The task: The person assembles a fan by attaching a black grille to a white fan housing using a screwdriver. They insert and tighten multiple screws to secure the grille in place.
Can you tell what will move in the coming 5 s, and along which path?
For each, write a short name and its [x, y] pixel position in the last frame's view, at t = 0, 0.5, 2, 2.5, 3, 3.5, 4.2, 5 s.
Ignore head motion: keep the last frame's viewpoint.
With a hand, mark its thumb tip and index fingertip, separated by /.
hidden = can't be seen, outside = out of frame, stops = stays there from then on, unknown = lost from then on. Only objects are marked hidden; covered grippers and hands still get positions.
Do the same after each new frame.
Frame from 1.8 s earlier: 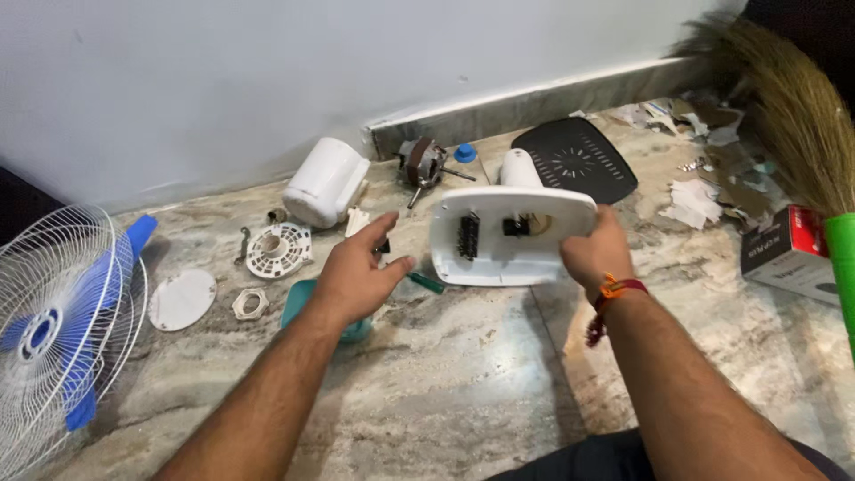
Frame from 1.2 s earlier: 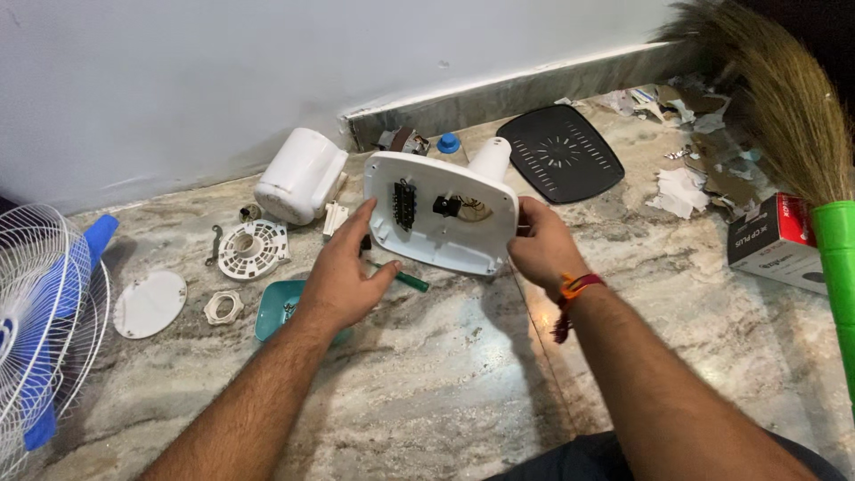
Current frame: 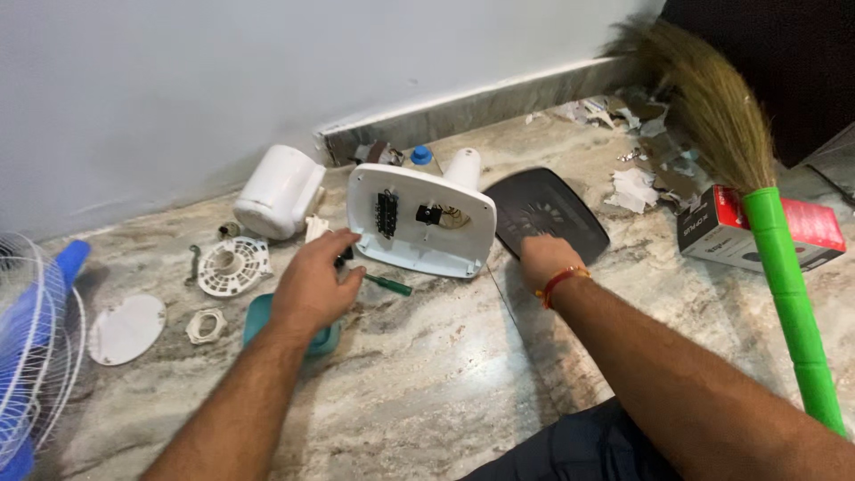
white fan base housing: [421, 220] [421, 220] [421, 220] [421, 220] [424, 183] [433, 169] [463, 155] [365, 178]
black slotted grille plate: [545, 216] [575, 157] [415, 224] [425, 222] [426, 237] [431, 223] [474, 232] [447, 215]
left hand: [361, 269]/[356, 234] [360, 268]/[354, 243] [357, 233]/[338, 217] [351, 232]/[357, 227] [363, 229]/[355, 209] [374, 223]/[356, 183] [425, 253]/[402, 195] [416, 263]/[374, 207]
right hand: [535, 259]/[532, 259] [614, 155]/[629, 147] [482, 240]/[494, 192] [502, 201]/[504, 192] [494, 227]/[507, 221] [504, 217]/[510, 210] [536, 158]/[539, 149] [481, 213]/[524, 157]

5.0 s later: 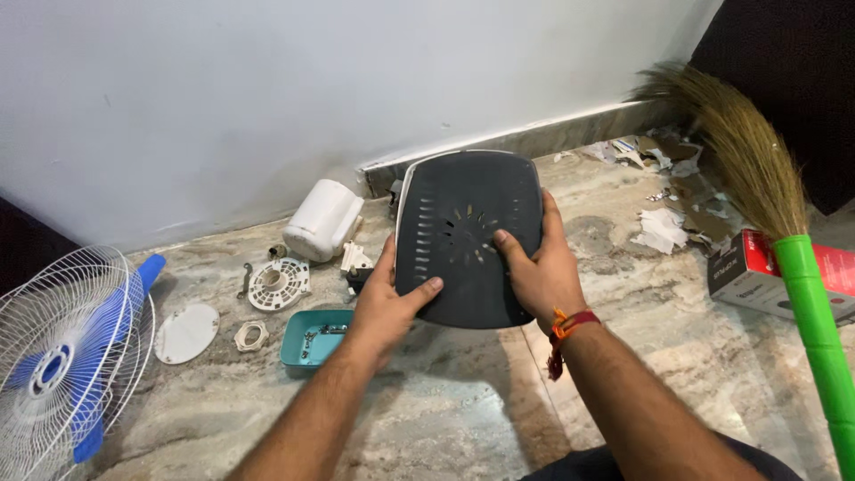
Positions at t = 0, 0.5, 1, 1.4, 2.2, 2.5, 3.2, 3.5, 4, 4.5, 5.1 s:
white fan base housing: [405, 200] [532, 191] [521, 190] [506, 194] [455, 329] [455, 282] [454, 192] [471, 204] [465, 216] [483, 193] hidden
black slotted grille plate: [470, 238] [470, 251] [456, 243] [448, 247] [455, 251] [468, 247] [474, 271] [484, 281] [484, 303] [485, 256] [494, 227]
left hand: [439, 281]/[402, 229] [443, 275]/[396, 225] [433, 262]/[383, 216] [393, 253]/[389, 227] [397, 249]/[396, 228] [411, 250]/[399, 221] [405, 244]/[404, 221] [419, 261]/[412, 241] [445, 255]/[439, 225] [413, 243]/[412, 223] [399, 246]/[406, 255]
right hand: [501, 238]/[542, 190] [509, 240]/[542, 199] [488, 246]/[531, 190] [501, 239]/[512, 191] [497, 243]/[512, 194] [509, 238]/[529, 181] [508, 248]/[509, 210] [502, 224]/[500, 208] [464, 256]/[464, 224] [537, 230]/[540, 222] [543, 194]/[549, 200]

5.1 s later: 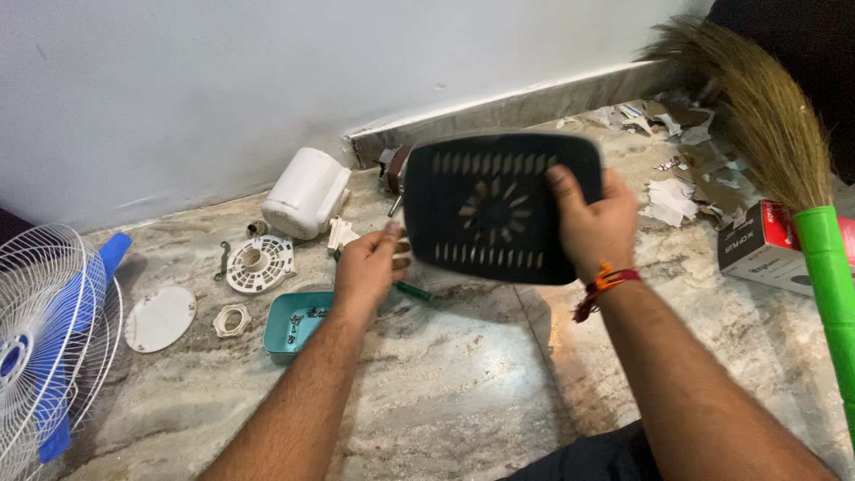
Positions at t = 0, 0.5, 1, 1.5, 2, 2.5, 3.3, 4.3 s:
black slotted grille plate: [497, 208] [496, 209] [468, 263] [450, 267] [452, 257] stops
teal plastic screw container: [301, 323] [301, 323] [301, 323] [305, 334] [367, 332] [388, 329] [396, 333] [423, 300]
green-handled screwdriver: [412, 290] [408, 297] [391, 300] [391, 300] [391, 300] [391, 300] [391, 300] hidden
left hand: [393, 229]/[401, 238] [415, 310]/[410, 289] [366, 277]/[367, 258] [299, 307]/[300, 279] [336, 320]/[345, 308] [352, 317]/[359, 304] [360, 321]/[366, 309] [388, 298]/[380, 298]
right hand: [554, 172]/[559, 179] [547, 173]/[560, 188] [507, 248]/[525, 237] [485, 250]/[501, 201] [415, 311]/[414, 303] [435, 338]/[413, 317] [437, 322]/[420, 314] [408, 336]/[401, 331]

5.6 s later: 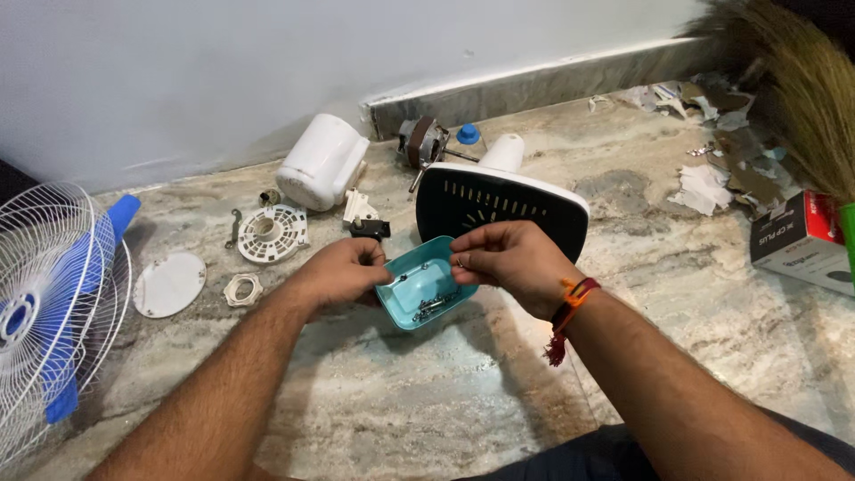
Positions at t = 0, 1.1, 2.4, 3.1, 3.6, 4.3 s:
teal plastic screw container: [427, 283] [424, 281] [445, 317] [405, 285] [394, 281] [361, 314]
small metal screw: hidden hidden hidden [477, 238] [516, 229] [575, 215]
left hand: [392, 278]/[380, 277] [406, 312]/[411, 263] [425, 336]/[443, 286] [379, 303]/[374, 269] [380, 244]/[355, 207] [428, 268]/[422, 219]
right hand: [466, 257]/[455, 251] [471, 256]/[462, 249] [452, 276]/[448, 270] [486, 233]/[477, 237] [519, 234]/[517, 227] [583, 218]/[582, 215]

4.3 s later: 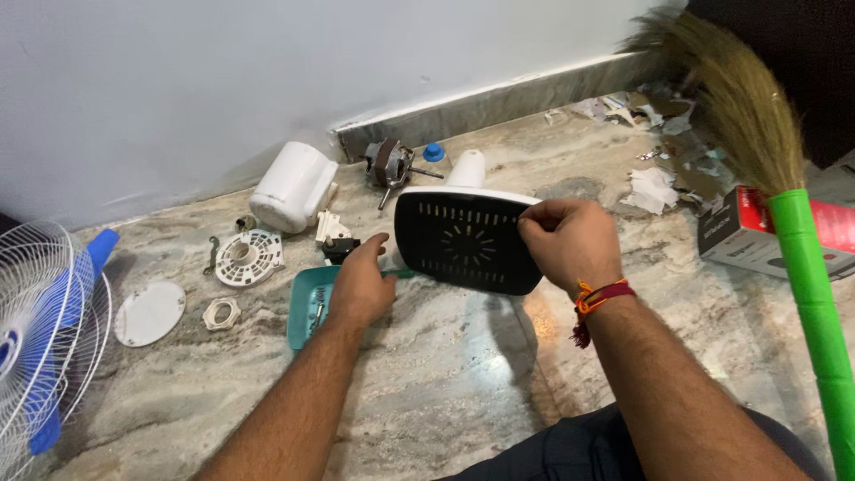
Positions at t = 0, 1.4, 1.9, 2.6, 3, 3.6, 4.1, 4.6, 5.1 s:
white fan base housing: [468, 180] [464, 184] [437, 203] [422, 224] [421, 219] [425, 221] [426, 216] [434, 208] hidden
black slotted grille plate: [469, 242] [469, 244] [487, 265] [462, 301] [462, 293] [460, 292] [463, 286] [450, 317] [468, 281]
green-handled screwdriver: [398, 274] [377, 213] [415, 218] [395, 245] [396, 240] [400, 243] [404, 241] [420, 241] [516, 197]
small metal screw: [520, 220] [535, 209] [530, 201] [450, 217] stops
left hand: [392, 279]/[383, 232] [413, 228]/[383, 198] [449, 221]/[431, 206] [435, 240]/[423, 226] [436, 235]/[426, 223] [440, 239]/[430, 225] [437, 236]/[423, 220] [413, 248]/[422, 203] [441, 240]/[451, 196]
right hand: [527, 223]/[527, 220] [538, 214]/[538, 210] [537, 203]/[540, 196] [460, 223]/[452, 212] [460, 220]/[456, 209] [457, 222]/[459, 215] [455, 215]/[457, 208] [419, 251]/[424, 232] [536, 186]/[551, 195]

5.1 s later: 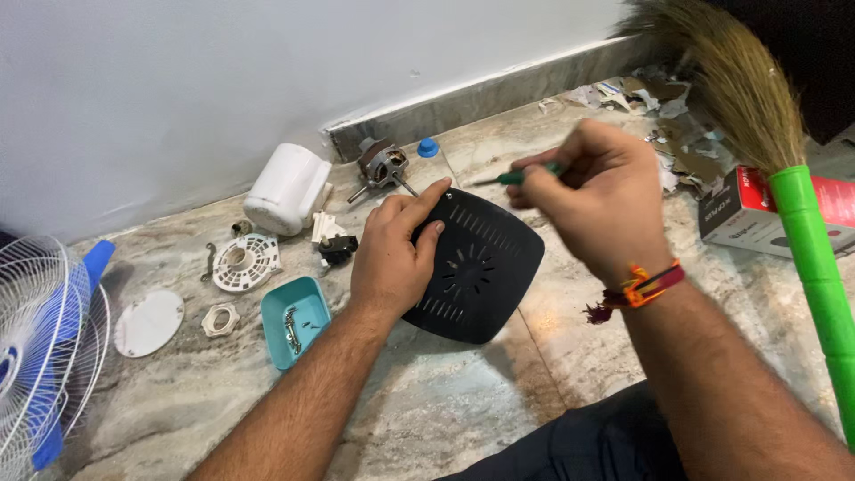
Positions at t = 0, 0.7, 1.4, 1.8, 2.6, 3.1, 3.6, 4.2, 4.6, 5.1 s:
black slotted grille plate: [469, 267] [465, 269] [462, 266] [459, 270] [449, 265] [447, 266] [445, 268] [448, 271] stops
green-handled screwdriver: [516, 176] [492, 191] [489, 205] [488, 209] [461, 198] [458, 199] [448, 195] [443, 200] hidden hidden
left hand: [440, 226]/[449, 181] [437, 224]/[448, 180] [435, 222]/[446, 181] [429, 224]/[444, 186] [421, 221]/[430, 180] [423, 223]/[432, 181] [424, 226]/[432, 183] [422, 228]/[429, 183] stops
right hand: [536, 165]/[552, 173] [495, 186]/[527, 200] [481, 208]/[504, 197] [481, 214]/[482, 200] [457, 205]/[470, 203] [461, 207]/[467, 201] [453, 196]/[471, 213] [456, 205]/[467, 214] [462, 230]/[461, 211] [448, 219]/[461, 185]

